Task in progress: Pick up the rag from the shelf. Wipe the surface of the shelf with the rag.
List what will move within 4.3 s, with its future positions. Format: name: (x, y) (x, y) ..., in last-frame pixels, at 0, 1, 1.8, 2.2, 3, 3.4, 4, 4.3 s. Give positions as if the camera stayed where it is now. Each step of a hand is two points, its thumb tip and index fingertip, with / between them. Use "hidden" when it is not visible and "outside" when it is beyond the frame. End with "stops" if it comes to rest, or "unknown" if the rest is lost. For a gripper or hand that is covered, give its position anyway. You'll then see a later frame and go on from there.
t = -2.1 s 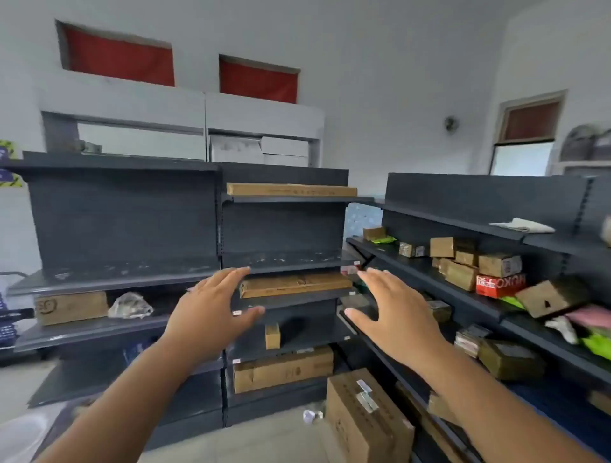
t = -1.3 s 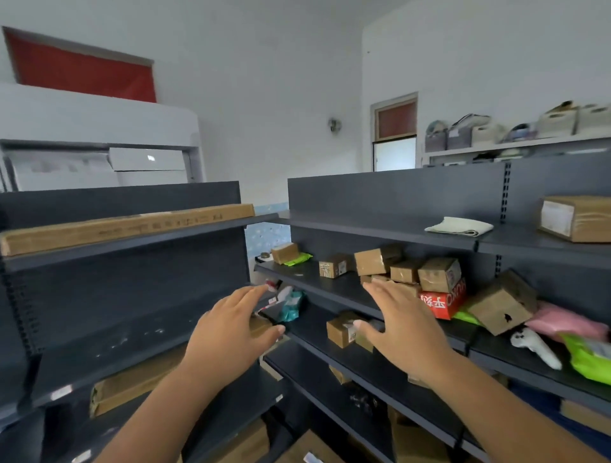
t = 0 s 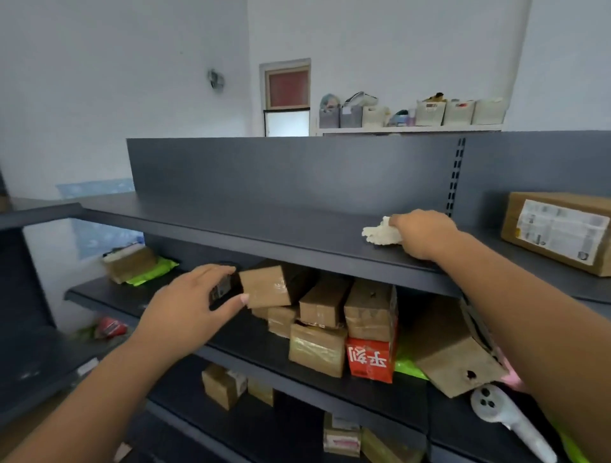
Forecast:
pale textured cleaning rag: (385, 232) outside (6, 371) outside outside outside outside outside
left hand: (245, 295)/(235, 264) outside outside outside outside outside outside outside
right hand: (406, 237)/(397, 226) outside outside/(10, 374) outside outside outside outside outside

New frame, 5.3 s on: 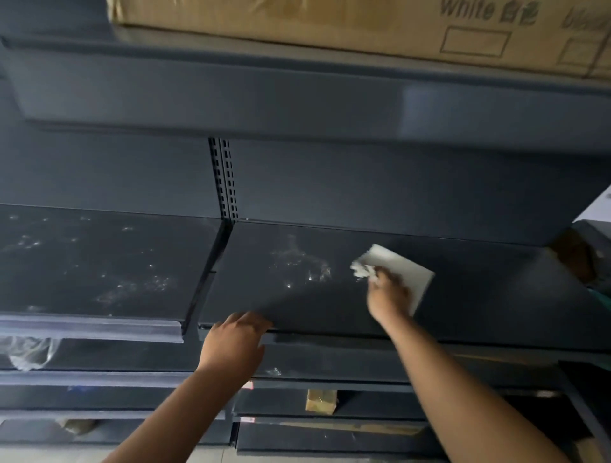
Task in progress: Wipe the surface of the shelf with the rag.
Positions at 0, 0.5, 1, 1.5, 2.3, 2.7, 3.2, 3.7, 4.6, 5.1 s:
pale textured cleaning rag: (394, 274) (327, 225) (358, 296) (309, 248) (233, 227) (345, 220) (212, 265) (292, 238) (341, 218) (188, 215)
left hand: (262, 341)/(270, 319) (225, 343)/(231, 323) (214, 354)/(230, 323) (212, 355)/(227, 322) (212, 337)/(225, 321) (208, 347)/(224, 319) (117, 330)/(132, 308) (106, 335)/(122, 315) (116, 321)/(128, 310) (121, 324)/(130, 309)
right hand: (374, 280)/(375, 273) (339, 218)/(338, 213) (337, 308)/(338, 297) (324, 240)/(323, 232) (242, 226)/(242, 226) (343, 222)/(347, 218) (194, 267)/(198, 263) (287, 256)/(296, 247) (326, 224)/(330, 222) (192, 217)/(196, 217)

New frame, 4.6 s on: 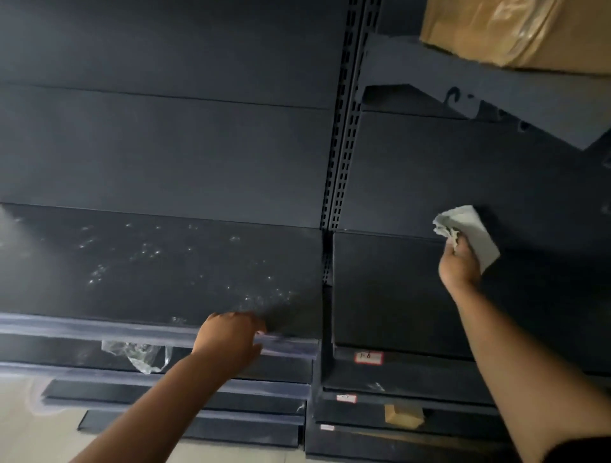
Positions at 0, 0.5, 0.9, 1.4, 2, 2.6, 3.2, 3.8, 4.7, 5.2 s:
pale textured cleaning rag: (468, 235) (304, 228) (407, 231) (241, 278) (272, 248) (194, 244) (204, 231) (286, 247) (127, 223) (95, 241)
left hand: (260, 337)/(266, 325) (265, 341)/(267, 325) (255, 349)/(266, 324) (132, 347)/(148, 322) (81, 331)/(98, 312) (79, 318)/(87, 323) (89, 316)/(91, 320) (68, 323)/(85, 316) outside outside
right hand: (451, 241)/(450, 238) (310, 231)/(308, 230) (407, 235)/(408, 226) (219, 290)/(218, 278) (268, 267)/(272, 259) (207, 239)/(205, 231) (184, 241)/(183, 236) (278, 261)/(289, 257) (130, 220)/(141, 209) (67, 249)/(74, 240)

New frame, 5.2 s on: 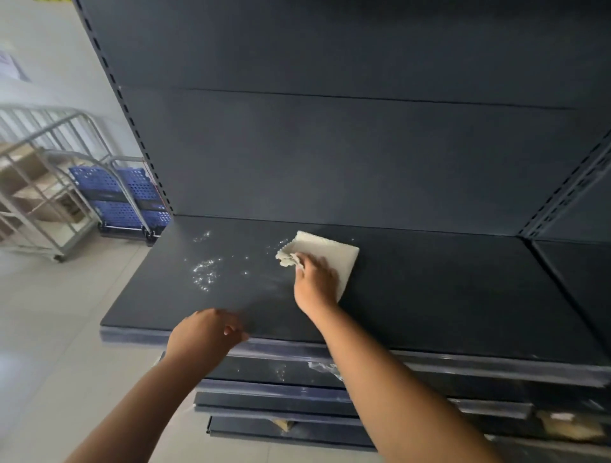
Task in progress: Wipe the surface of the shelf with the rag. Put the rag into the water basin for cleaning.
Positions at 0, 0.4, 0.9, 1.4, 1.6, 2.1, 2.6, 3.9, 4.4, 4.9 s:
pale textured cleaning rag: (322, 258) (347, 224) (313, 235) (203, 209) (313, 233) (154, 251) (250, 233) (165, 214) (63, 266) (8, 293)
left hand: (247, 333)/(242, 333) (247, 335)/(241, 337) (223, 340)/(228, 334) (136, 331)/(139, 330) (128, 324)/(136, 325) (107, 341)/(123, 342) (110, 338)/(124, 334) (58, 348)/(70, 337) outside outside/(8, 293)
right hand: (299, 267)/(296, 256) (361, 221)/(359, 213) (296, 247)/(294, 238) (219, 202)/(213, 198) (316, 233)/(322, 224) (138, 255)/(146, 249) (254, 232)/(264, 219) (159, 213)/(163, 204) (67, 257)/(87, 248) (28, 280)/(34, 279)

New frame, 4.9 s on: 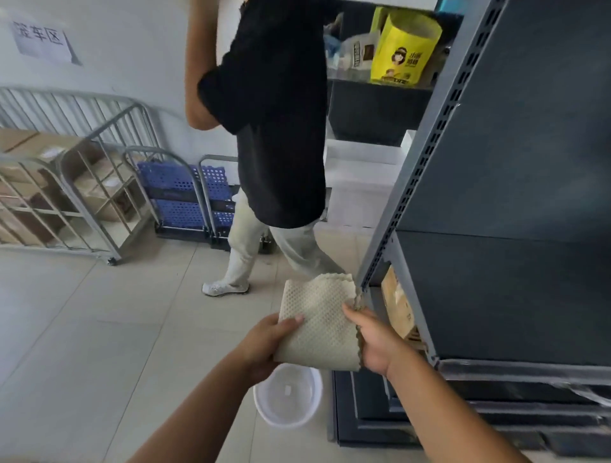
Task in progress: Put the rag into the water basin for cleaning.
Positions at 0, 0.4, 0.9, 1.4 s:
pale textured cleaning rag: (320, 322) (309, 339) (289, 379) (288, 389)
left hand: (304, 316)/(311, 320) (293, 341)/(290, 333) (275, 387)/(278, 377) (274, 394)/(277, 388)
right hand: (338, 307)/(328, 304) (324, 340)/(327, 326) (302, 385)/(303, 380) (301, 393)/(301, 393)

